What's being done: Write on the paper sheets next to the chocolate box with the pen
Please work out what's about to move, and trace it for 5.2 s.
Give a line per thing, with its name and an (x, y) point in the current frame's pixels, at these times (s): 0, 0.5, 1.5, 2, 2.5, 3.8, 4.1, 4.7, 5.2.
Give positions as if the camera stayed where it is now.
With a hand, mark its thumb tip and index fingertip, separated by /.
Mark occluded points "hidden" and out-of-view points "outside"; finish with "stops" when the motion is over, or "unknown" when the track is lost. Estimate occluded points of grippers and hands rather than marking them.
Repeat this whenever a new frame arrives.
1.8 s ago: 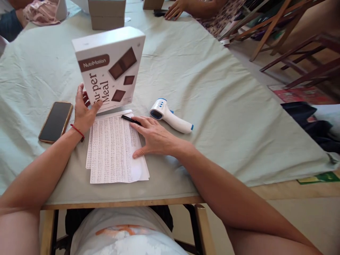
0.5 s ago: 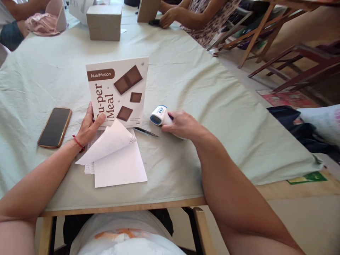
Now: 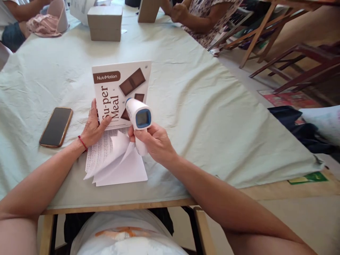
white NutriMotion chocolate box: (121, 95) (122, 95) (121, 95) (121, 95) hidden (108, 87) (109, 90) (113, 90) (113, 90)
white and blue infrared thermometer: (139, 123) (135, 132) (138, 132) (163, 116) (166, 116) stops
black pen: (147, 131) (147, 131) (147, 131) (147, 131) (147, 131) (137, 131) stops
right hand: (131, 133)/(133, 134) (128, 138)/(131, 140) (130, 139)/(133, 140) (152, 122)/(153, 124) (162, 120)/(166, 116) (145, 131)/(141, 131) (144, 131)/(139, 131) (143, 132)/(138, 132) (146, 131)/(141, 131)

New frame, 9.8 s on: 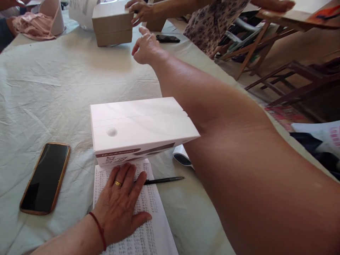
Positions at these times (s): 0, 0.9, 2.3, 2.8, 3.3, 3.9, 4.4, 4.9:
white and blue infrared thermometer: (183, 156) (183, 156) (198, 158) (199, 158) (203, 162) (205, 165) (207, 166) (239, 205)
left hand: (154, 216)/(145, 174) (149, 212)/(143, 172) (150, 213)/(145, 172) (151, 209)/(146, 169) (153, 204)/(148, 165) (151, 206)/(144, 168) (147, 215)/(138, 169) (144, 213)/(140, 187)
right hand: (135, 56)/(133, 57) (190, 140)/(184, 137) (196, 166)/(194, 152) (199, 166)/(194, 152) (200, 166)/(195, 151) (201, 167)/(196, 151) (200, 167)/(196, 151) (173, 182)/(168, 174)

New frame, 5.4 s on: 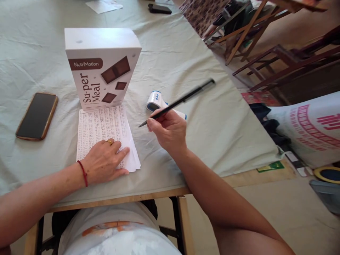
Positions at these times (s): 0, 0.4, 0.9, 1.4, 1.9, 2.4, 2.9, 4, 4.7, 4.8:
black pen: (177, 103) (161, 137) (159, 138) (158, 139) (158, 138) (161, 137) (158, 139) stops
left hand: (127, 172)/(125, 152) (131, 176)/(127, 149) (131, 175)/(129, 153) (133, 178)/(129, 152) (135, 178)/(129, 154) (128, 171)/(129, 153) stops
right hand: (145, 120)/(148, 120) (134, 135)/(135, 134) (134, 137)/(136, 140) (133, 138)/(135, 141) (133, 137)/(134, 141) (135, 138)/(134, 137) (134, 138)/(134, 141) stops

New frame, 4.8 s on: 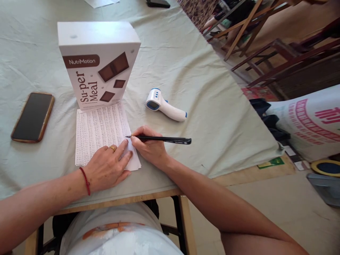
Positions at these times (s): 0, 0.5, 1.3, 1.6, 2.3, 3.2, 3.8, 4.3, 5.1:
white and blue infrared thermometer: (164, 106) (164, 106) (164, 106) (164, 106) (164, 106) (159, 103) (170, 86) (165, 90) (126, 122)
black pen: (159, 139) (160, 138) (160, 138) (163, 137) (160, 142) (117, 127) stops
left hand: (128, 170)/(129, 152) (128, 170)/(128, 153) (127, 169)/(128, 153) (127, 169)/(129, 153) (128, 169)/(128, 154) (126, 167)/(127, 163) (91, 106)/(70, 96) (93, 108)/(73, 91) (95, 100)/(81, 79)
right hand: (134, 138)/(135, 141) (135, 137)/(136, 140) (136, 137)/(137, 141) (137, 136)/(138, 140) (145, 127)/(142, 126) (151, 106)/(157, 93) (151, 102)/(149, 95) (145, 106)/(136, 100) (113, 134)/(116, 128)

